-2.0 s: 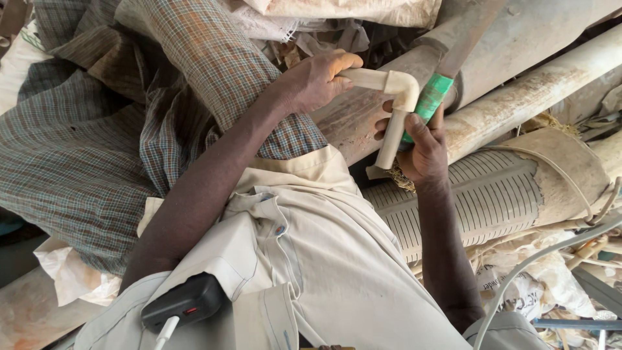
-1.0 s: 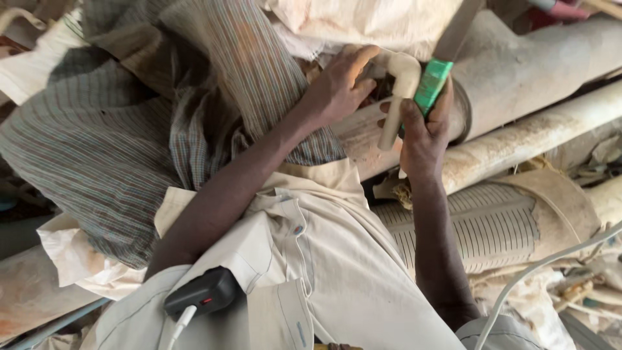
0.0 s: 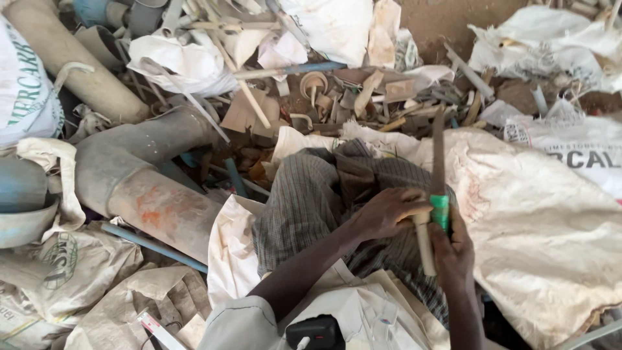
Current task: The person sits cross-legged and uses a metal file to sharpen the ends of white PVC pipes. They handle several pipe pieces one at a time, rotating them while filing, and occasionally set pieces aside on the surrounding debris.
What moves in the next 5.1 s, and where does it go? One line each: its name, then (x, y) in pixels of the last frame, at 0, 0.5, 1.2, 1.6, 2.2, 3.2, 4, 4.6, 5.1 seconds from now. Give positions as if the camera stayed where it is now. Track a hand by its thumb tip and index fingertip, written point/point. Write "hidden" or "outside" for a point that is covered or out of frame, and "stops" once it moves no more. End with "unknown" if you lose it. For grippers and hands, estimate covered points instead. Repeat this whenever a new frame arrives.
white PVC pipe elbow piece: (422, 226) (367, 187) (350, 182) (355, 187) (354, 198) (350, 195) (366, 225) (379, 222) (374, 195)
metal file with green handle: (438, 180) (416, 200) (374, 204) (380, 213) (377, 217) (378, 216) (388, 214) (406, 210) (395, 212)
left hand: (415, 227)/(431, 206) (363, 196)/(358, 184) (349, 187)/(352, 181) (357, 193)/(357, 186) (354, 195)/(357, 188) (357, 197)/(347, 186) (381, 229)/(378, 219) (393, 223)/(395, 215) (376, 194)/(378, 191)
right hand: (433, 225)/(444, 203) (410, 232)/(414, 217) (378, 239)/(383, 222) (385, 241)/(393, 227) (381, 234)/(387, 227) (383, 240)/(387, 231) (358, 220)/(358, 218) (365, 216)/(364, 215) (391, 231)/(387, 226)

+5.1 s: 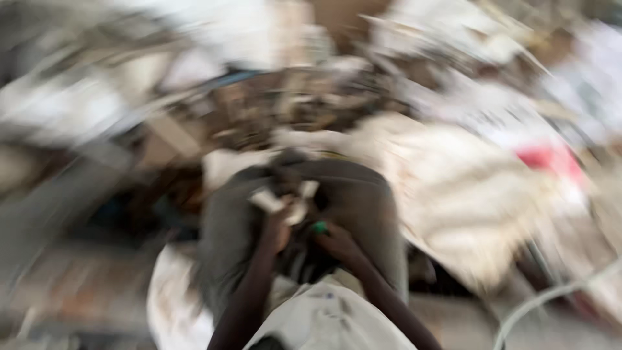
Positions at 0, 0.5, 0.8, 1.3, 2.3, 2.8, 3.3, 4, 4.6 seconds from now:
white PVC pipe elbow piece: (290, 205) (294, 210) (265, 185) (240, 185) (237, 179) (236, 179) (235, 182) (241, 180) (241, 183)
metal file with green handle: (313, 214) (316, 204) (302, 183) (268, 188) (259, 196) (256, 197) (256, 198) (262, 196) (262, 195)
left hand: (290, 204)/(292, 199) (293, 211)/(294, 199) (264, 187)/(264, 174) (232, 183)/(231, 170) (229, 181)/(219, 165) (228, 182)/(214, 169) (227, 180)/(215, 167) (239, 181)/(229, 169) (235, 183)/(219, 169)
right hand: (315, 234)/(310, 230) (332, 239)/(332, 228) (310, 217)/(312, 213) (285, 217)/(286, 194) (278, 225)/(274, 200) (274, 226)/(271, 200) (276, 228)/(271, 202) (278, 226)/(278, 201) (280, 227)/(279, 202)

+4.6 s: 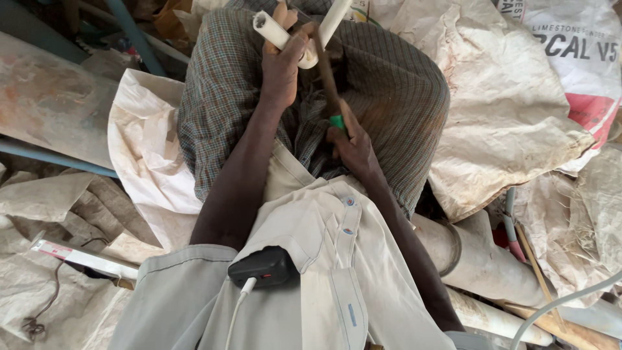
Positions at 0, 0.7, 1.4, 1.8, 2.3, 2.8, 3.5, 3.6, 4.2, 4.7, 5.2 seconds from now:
white PVC pipe elbow piece: (303, 47) (315, 42) (310, 46) (334, 77) (343, 79) (346, 70) (347, 67) (346, 66) (347, 68) (344, 62) (343, 53)
metal file with green handle: (328, 78) (332, 86) (370, 74) (400, 74) (397, 89) (378, 98) (361, 81) (359, 81) (351, 83) (347, 82) (348, 78)
left hand: (298, 43)/(283, 12) (316, 51)/(312, 26) (304, 47)/(297, 15) (325, 68)/(329, 38) (337, 59)/(341, 38) (327, 56)/(348, 45) (330, 57)/(342, 55) (330, 58)/(339, 51) (335, 52)/(343, 54) (333, 51)/(340, 48) (331, 49)/(333, 42)
right hand: (331, 127)/(341, 97) (338, 121)/(344, 91) (360, 107)/(374, 84) (394, 88)/(402, 66) (392, 108)/(383, 100) (384, 118)/(368, 108) (357, 115)/(369, 90) (355, 116)/(366, 92) (355, 111)/(361, 85) (349, 110)/(356, 82) (350, 106)/(358, 79)

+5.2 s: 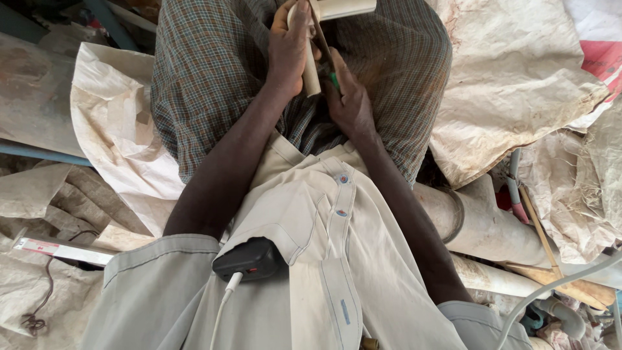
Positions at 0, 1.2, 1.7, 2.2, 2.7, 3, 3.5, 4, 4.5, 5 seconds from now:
white PVC pipe elbow piece: (317, 17) (318, 12) (328, 18) (325, 16) (320, 21) (323, 17) (327, 20) (313, 0) (302, 12) (302, 6)
metal file with green handle: (324, 47) (351, 38) (360, 37) (344, 41) (340, 44) (338, 38) (348, 40) (359, 42) (330, 34) (345, 24)
left hand: (302, 14)/(305, 6) (314, 28)/outside (320, 46)/(312, 9) (314, 41)/(313, 10) (306, 40)/(313, 11) (306, 41)/(315, 12) (306, 40)/(315, 12) (308, 25)/outside (289, 7)/outside (273, 2)/(294, 7)
right hand: (328, 78)/(334, 47) (344, 75)/(353, 47) (345, 74)/(355, 50) (344, 77)/(355, 49) (348, 76)/(365, 44) (343, 81)/(353, 51) (348, 79)/(356, 53) (350, 73)/(357, 49) (339, 71)/(347, 42) (339, 70)/(348, 45)

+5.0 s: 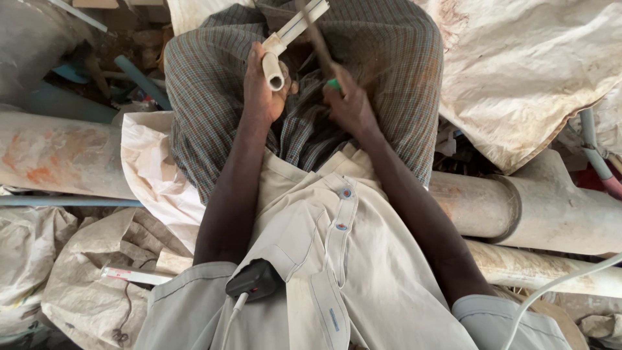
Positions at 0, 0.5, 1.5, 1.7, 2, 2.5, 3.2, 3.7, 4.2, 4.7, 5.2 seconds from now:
white PVC pipe elbow piece: (278, 44) (271, 44) (264, 45) (262, 45) (258, 48) (251, 49) (252, 45) (256, 45) (263, 48) stops
metal file with green handle: (320, 49) (298, 66) (316, 57) (287, 83) (286, 83) (281, 86) (292, 80) (288, 99) (293, 86) (298, 72) (295, 92)
left hand: (251, 49)/(273, 46) (246, 49)/(272, 45) (243, 47)/(268, 41) (242, 47)/(267, 35) (241, 46)/(273, 46) (233, 49)/(270, 48) (229, 49)/(260, 38) (228, 48)/(259, 47) (231, 45)/(264, 35) (235, 51)/(247, 28) (241, 45)/(248, 21)
right hand: (323, 91)/(329, 65) (319, 98)/(322, 74) (324, 97)/(328, 69) (311, 114)/(306, 86) (308, 115)/(302, 90) (305, 117)/(303, 93) (310, 121)/(307, 100) (311, 125)/(305, 102) (313, 118)/(310, 97) (315, 114)/(310, 94) (320, 112)/(313, 92)

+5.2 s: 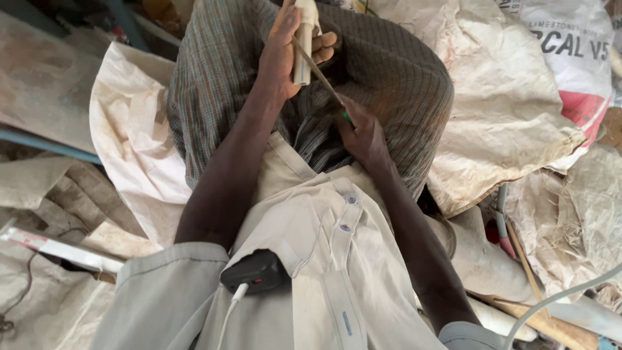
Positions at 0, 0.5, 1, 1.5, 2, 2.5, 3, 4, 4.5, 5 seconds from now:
white PVC pipe elbow piece: (305, 31) (306, 35) (315, 40) (318, 40) (320, 33) (317, 42) (331, 39) (114, 91) (57, 101) (44, 100)
metal file with green handle: (324, 82) (330, 77) (345, 53) (348, 66) (342, 68) (333, 77) (351, 70) (390, 51) stops
left hand: (290, 14)/outside (282, 21)/outside (303, 25)/(319, 15) (309, 26)/(325, 27) (306, 28)/(313, 10) (308, 32)/(312, 9) (314, 34)/(329, 20) (118, 95)/(73, 65) (51, 111)/(31, 97) (82, 156)/(43, 137)
right hand: (342, 110)/(341, 88) (342, 108)/(344, 86) (354, 94)/(359, 68) (358, 96)/(361, 70) (350, 107)/(354, 81) (342, 111)/(346, 84) (364, 101)/(365, 78) (384, 99)/(393, 67) (384, 96)/(396, 65) (381, 94)/(399, 71)

